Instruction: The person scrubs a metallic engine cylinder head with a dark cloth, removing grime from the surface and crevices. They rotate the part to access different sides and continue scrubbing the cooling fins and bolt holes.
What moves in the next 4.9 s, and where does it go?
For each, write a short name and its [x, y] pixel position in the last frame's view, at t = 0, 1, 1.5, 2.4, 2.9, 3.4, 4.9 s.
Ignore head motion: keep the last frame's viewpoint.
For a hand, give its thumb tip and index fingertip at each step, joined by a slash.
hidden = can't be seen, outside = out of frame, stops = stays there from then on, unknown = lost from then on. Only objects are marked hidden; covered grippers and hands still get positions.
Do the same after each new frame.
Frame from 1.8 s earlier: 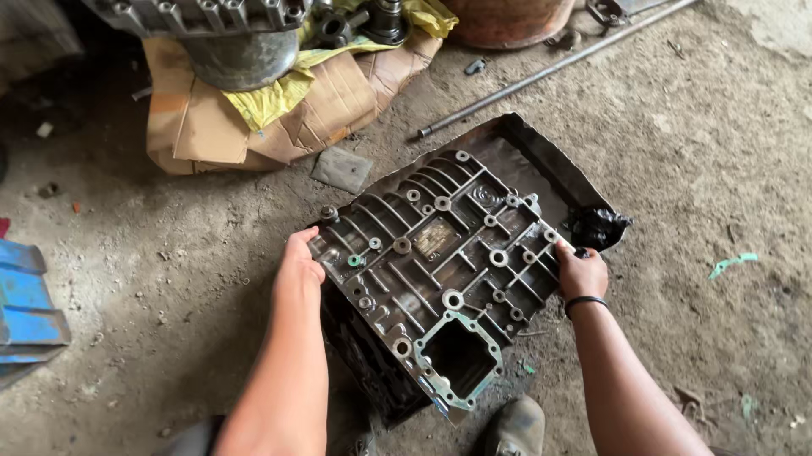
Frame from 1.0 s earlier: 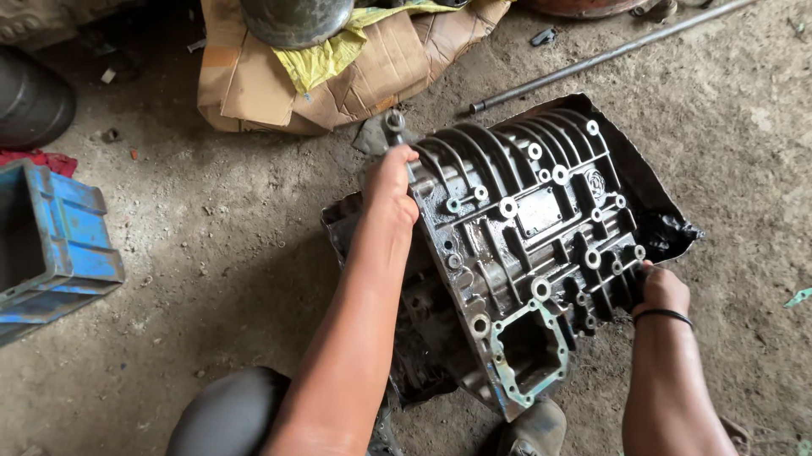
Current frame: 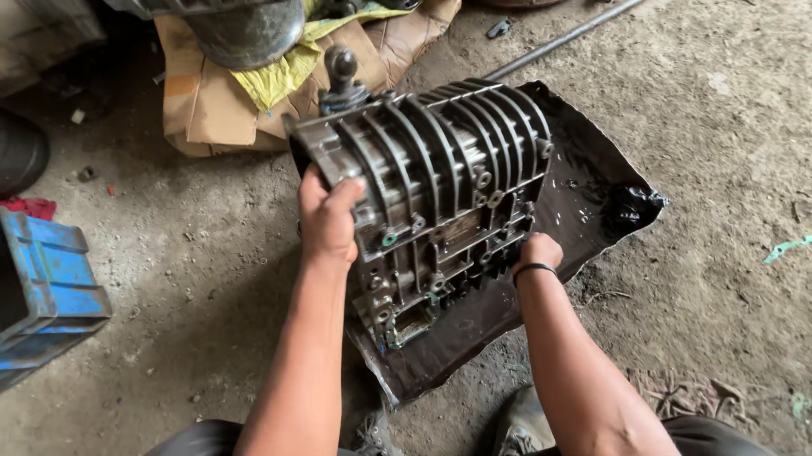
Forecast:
ribbed metal engine housing: [429, 203] [420, 204] [420, 204] [423, 195] [424, 206] [437, 214] [456, 211]
dark wet cloth: [518, 251] [549, 190] [553, 286] [536, 284] [551, 89] [544, 131] [587, 197]
left hand: [356, 187]/[349, 162] [349, 221]/[339, 202] [350, 214]/[340, 194] [336, 178]/[326, 169] [340, 192]/[334, 171] [368, 262]/[361, 232] [407, 153]/[403, 133]
right hand: [536, 233]/[531, 234] [554, 183]/[555, 186] [559, 279]/[568, 287] [532, 271]/[547, 280] [526, 91]/[547, 97] [527, 129]/[549, 133] [566, 184]/[598, 186]

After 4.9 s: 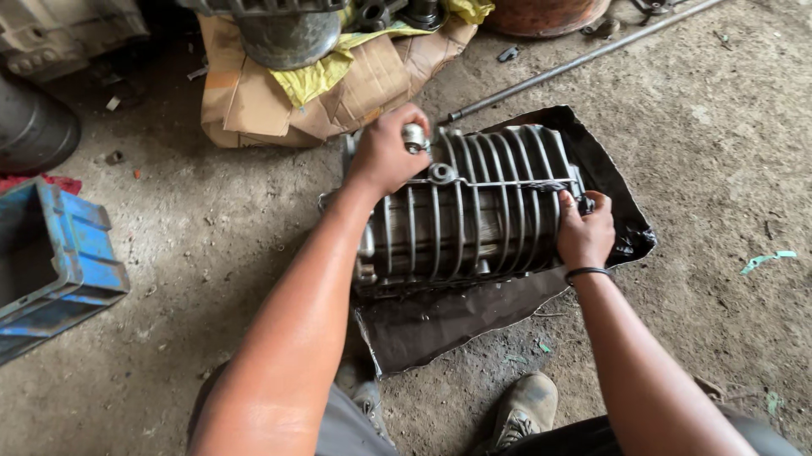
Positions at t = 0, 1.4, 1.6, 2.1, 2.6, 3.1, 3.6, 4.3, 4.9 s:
ribbed metal engine housing: [463, 209] [449, 207] [448, 200] [460, 204] [456, 215] [458, 205] [460, 203] [441, 190] [433, 187]
dark wet cloth: [582, 205] [484, 355] [461, 359] [444, 360] [501, 324] [485, 297] [481, 294] [475, 275] [498, 279]
left hand: [425, 150]/[423, 131] [394, 154]/[391, 142] [397, 143]/[396, 130] [408, 159]/[402, 142] [404, 159]/[399, 142] [409, 145]/[395, 121] [405, 137]/[402, 121] [385, 137]/[379, 121] [385, 135]/[370, 118]
right hand: [564, 192]/[593, 196] [481, 342]/[484, 354] [460, 356]/[463, 365] [440, 356]/[446, 364] [502, 315]/[492, 323] [492, 283]/[482, 285] [491, 278]/[483, 270] [482, 262]/[472, 258] [484, 301]/[486, 288]

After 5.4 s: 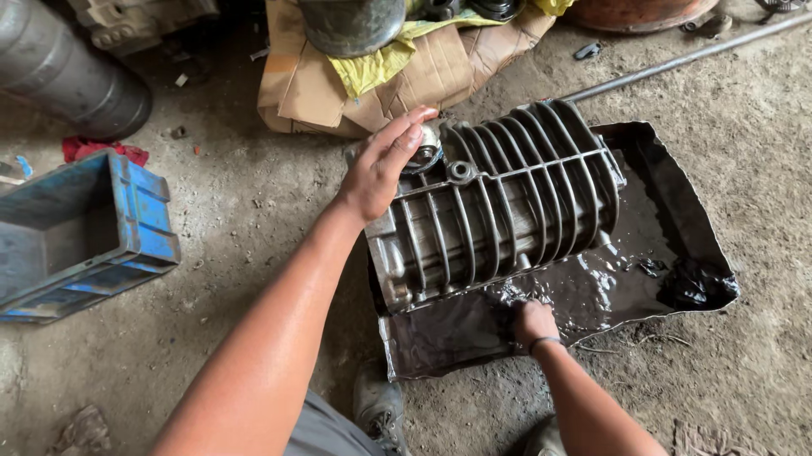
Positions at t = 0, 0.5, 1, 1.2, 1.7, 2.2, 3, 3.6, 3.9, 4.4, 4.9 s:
dark wet cloth: [516, 300] [504, 273] [457, 186] [449, 212] [455, 223] [447, 215] [461, 186] [449, 224] [460, 187] [457, 199] [456, 213]
left hand: [416, 128]/[433, 112] [442, 126]/[445, 115] [456, 138]/[441, 109] stops
right hand: [516, 316]/[515, 310] [520, 275]/[511, 269] [458, 219]/[455, 193] [466, 245]/[464, 224] [471, 249]/[467, 242] [461, 226]/[462, 209] [458, 198]/[463, 190] [460, 239]/[462, 232] [462, 199]/[463, 191] [462, 207]/[457, 194] [462, 215]/[457, 204]

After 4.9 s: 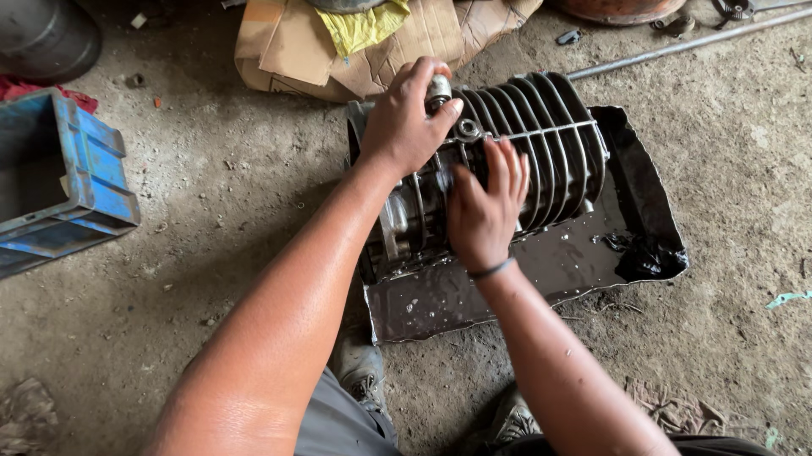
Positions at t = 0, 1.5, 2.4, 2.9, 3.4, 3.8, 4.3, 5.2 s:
dark wet cloth: [453, 177] [448, 217] [438, 144] [446, 149] [449, 159] [435, 148] [450, 162] [465, 184]
right hand: [459, 180]/[454, 169] [456, 223]/[453, 203] [430, 173]/[444, 148] [446, 155]/[453, 160] [453, 164]/[460, 136] [422, 163]/[417, 156] [435, 170]/[449, 144] [456, 208]/[452, 185]

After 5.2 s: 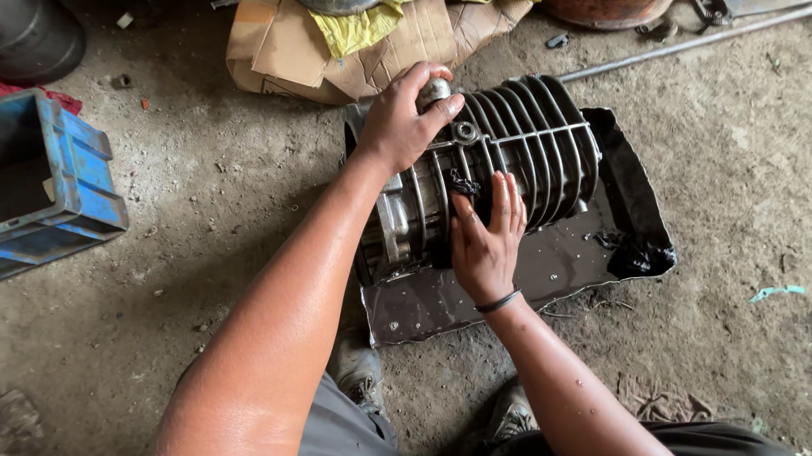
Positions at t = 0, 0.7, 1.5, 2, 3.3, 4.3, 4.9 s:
dark wet cloth: [467, 190] [471, 177] [472, 215] [471, 211] [452, 251] [452, 268] [456, 266]
right hand: [458, 213]/[454, 191] [462, 197]/[449, 174] [464, 229]/[455, 204] [462, 232]/[457, 194] [461, 261]/[465, 194] [471, 233]/[456, 172] [470, 271]/[465, 246]

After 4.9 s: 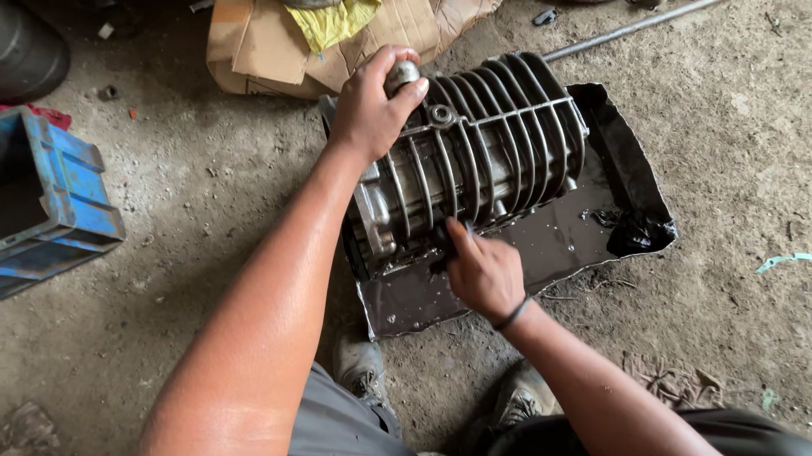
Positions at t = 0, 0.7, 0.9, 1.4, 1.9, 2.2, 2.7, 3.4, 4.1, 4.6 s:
dark wet cloth: [447, 247] [454, 288] [481, 263] [475, 268] [460, 94] [382, 57] [407, 59] [437, 62] [433, 51] [426, 79]
left hand: [425, 86]/[417, 68] [424, 91]/[417, 72] [405, 72]/[415, 67] [379, 47]/[411, 53] [379, 31]/[416, 44] [356, 25]/[395, 36] [366, 24]/[377, 22] [414, 51]/[405, 36] [400, 40]/[407, 46] [396, 41]/[394, 28]
right hand: [461, 251]/[454, 226] [466, 284]/[463, 273] [487, 270]/[492, 260] [485, 272]/[484, 274] [485, 125]/[469, 108] [370, 90]/[375, 57] [391, 73]/[401, 72] [420, 69]/[425, 78] [442, 84]/[433, 59] [433, 88]/[417, 45]

